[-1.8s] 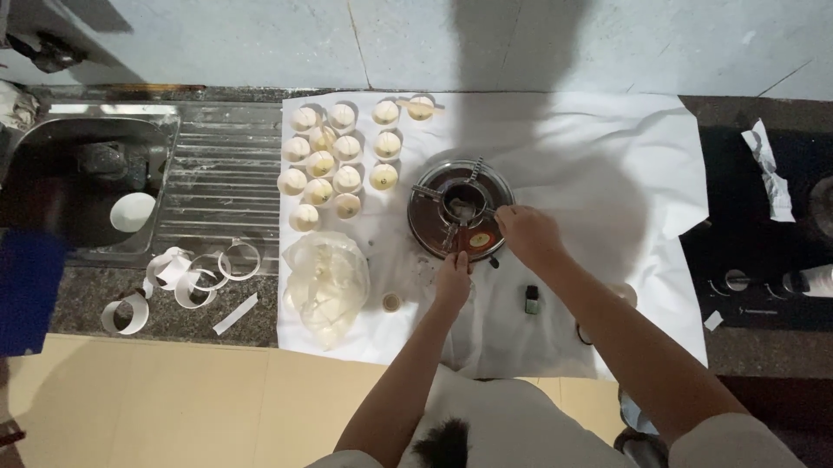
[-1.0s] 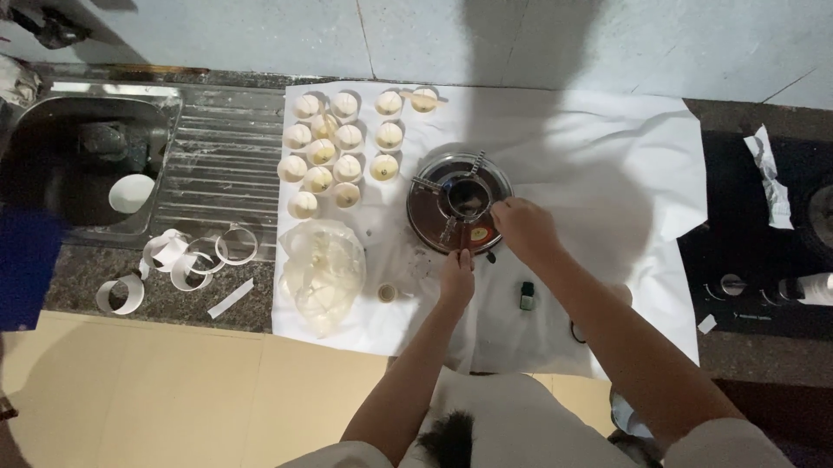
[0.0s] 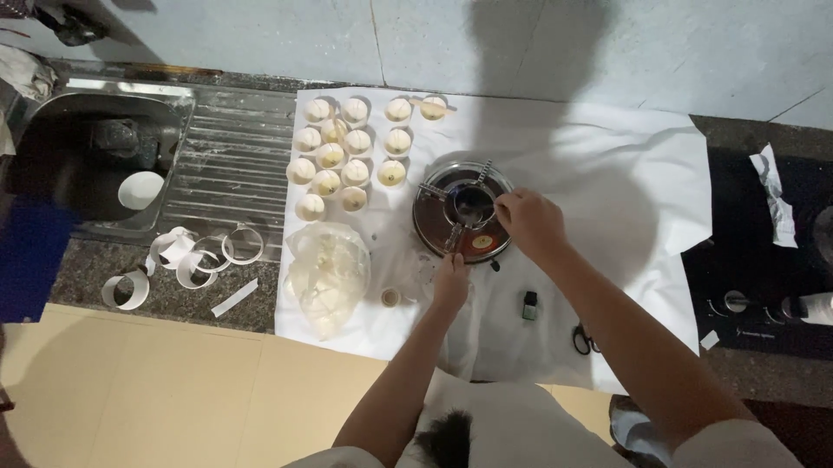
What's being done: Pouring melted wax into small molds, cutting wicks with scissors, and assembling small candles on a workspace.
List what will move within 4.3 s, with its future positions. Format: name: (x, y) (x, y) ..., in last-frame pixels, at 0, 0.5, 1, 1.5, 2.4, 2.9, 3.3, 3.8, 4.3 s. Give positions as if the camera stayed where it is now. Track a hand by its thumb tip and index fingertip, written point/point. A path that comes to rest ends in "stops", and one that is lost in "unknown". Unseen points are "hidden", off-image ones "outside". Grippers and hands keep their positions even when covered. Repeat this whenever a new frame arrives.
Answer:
right hand: (498, 211)/(501, 206) (503, 214)/(509, 212) (498, 220)/(503, 218) (502, 220)/(506, 219) (509, 220)/(512, 218) (507, 221)/(511, 219) (503, 221)/(507, 219) (503, 222)/(508, 225) (509, 216)/(513, 216)

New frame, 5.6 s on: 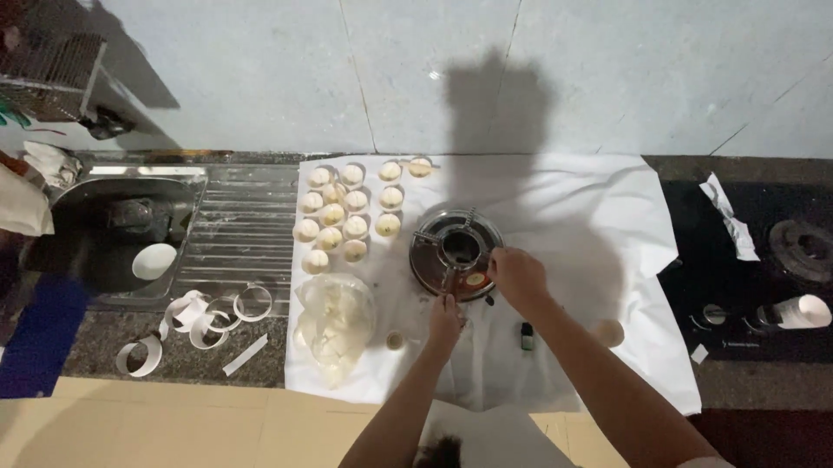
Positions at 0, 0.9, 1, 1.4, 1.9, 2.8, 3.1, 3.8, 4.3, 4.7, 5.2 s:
right hand: (491, 263)/(497, 267) (500, 249)/(500, 246) (498, 252)/(498, 252) (490, 253)/(493, 255) (495, 249)/(494, 249) (497, 239)/(497, 243) (497, 241)/(495, 244) (493, 256)/(493, 255) stops

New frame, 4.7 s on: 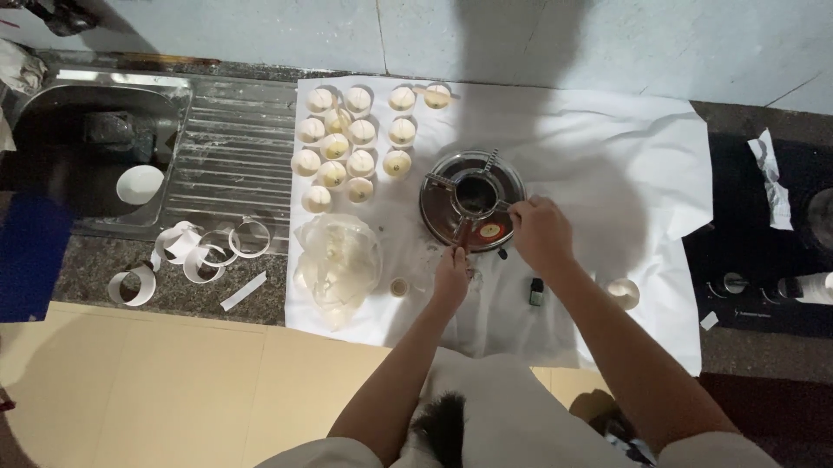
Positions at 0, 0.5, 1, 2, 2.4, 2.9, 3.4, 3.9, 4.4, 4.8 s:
long metal spoon: (498, 207) (498, 208) (499, 206) (506, 202) (513, 193) stops
right hand: (515, 213)/(514, 210) (512, 213)/(511, 212) (514, 214)/(512, 211) (520, 205)/(520, 203) (534, 204)/(534, 203) (532, 207)/(529, 205) (530, 205)/(529, 205) (535, 199)/(530, 197) (533, 198)/(530, 200) (528, 202)/(527, 201)

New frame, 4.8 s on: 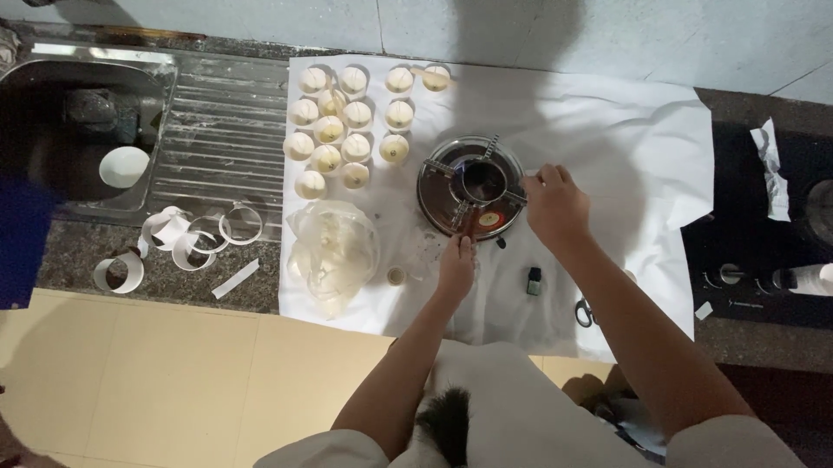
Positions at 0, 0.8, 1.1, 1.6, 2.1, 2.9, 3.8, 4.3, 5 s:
long metal spoon: (514, 181) (510, 184) (511, 181) (497, 186) (498, 179) (504, 183) (508, 179) (503, 191) (516, 178)
right hand: (530, 191)/(530, 189) (528, 190)/(528, 189) (523, 186)/(526, 186) (508, 194)/(510, 192) (511, 187)/(508, 186) (517, 194)/(517, 190) (524, 186)/(530, 191) (526, 200)/(530, 196) (538, 189)/(532, 183)

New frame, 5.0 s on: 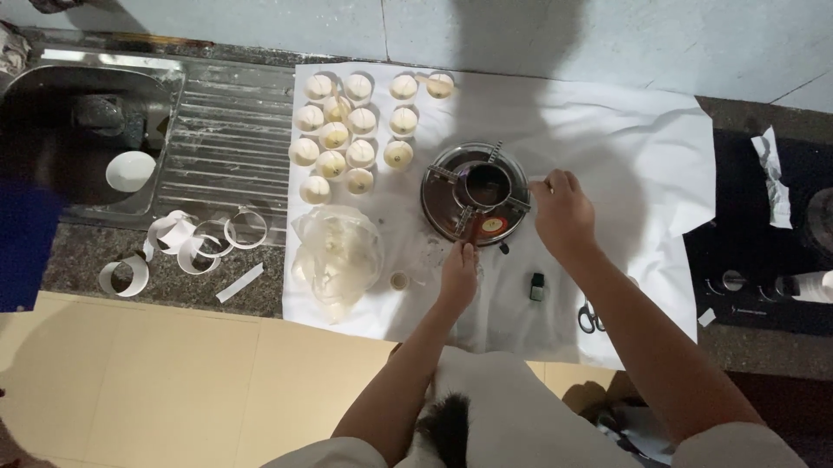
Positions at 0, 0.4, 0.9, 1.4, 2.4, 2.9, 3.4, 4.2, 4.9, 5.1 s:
long metal spoon: (519, 186) (519, 186) (520, 184) (513, 178) (510, 187) (511, 184) (512, 178) (522, 191) (511, 197) (511, 204)
right hand: (541, 196)/(535, 191) (546, 201)/(533, 195) (547, 202)/(540, 197) (526, 188)/(529, 191) (523, 194)/(527, 193) (519, 191)/(526, 193) (527, 187)/(531, 187) (547, 193)/(545, 186) (530, 201)/(528, 201) (530, 211)/(529, 214)

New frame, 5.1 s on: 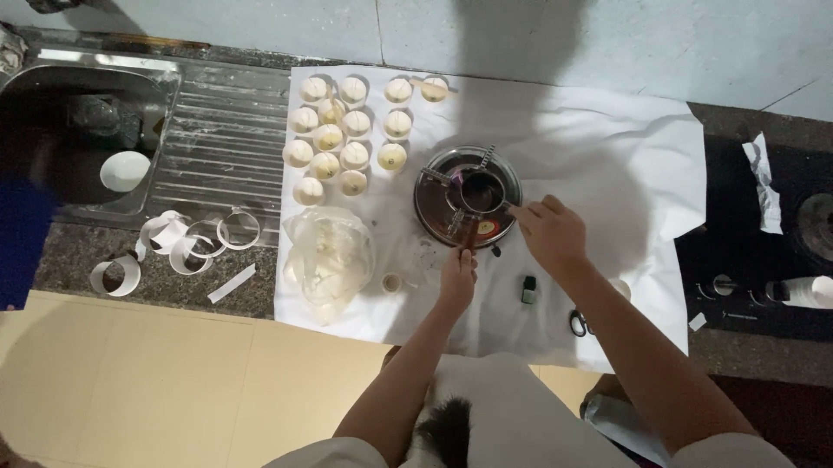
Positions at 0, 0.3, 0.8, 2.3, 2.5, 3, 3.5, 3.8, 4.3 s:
long metal spoon: (501, 205) (495, 213) (498, 205) (514, 221) (510, 210) (504, 213) (569, 237) (566, 298) (551, 295)
left hand: (464, 250)/(473, 256) (462, 249)/(472, 256) (463, 249)/(473, 256) (440, 247)/(446, 262) (438, 248)/(445, 260) (428, 262)/(420, 264) (367, 330)/(369, 323) (364, 351)/(372, 347) (389, 326)/(388, 319)
right hand: (520, 213)/(519, 216) (510, 223)/(507, 221) (512, 212)/(510, 209) (537, 240)/(542, 241) (530, 226)/(534, 225) (519, 227)/(516, 224) (588, 272)/(595, 267) (560, 330)/(566, 324) (552, 333)/(553, 325)

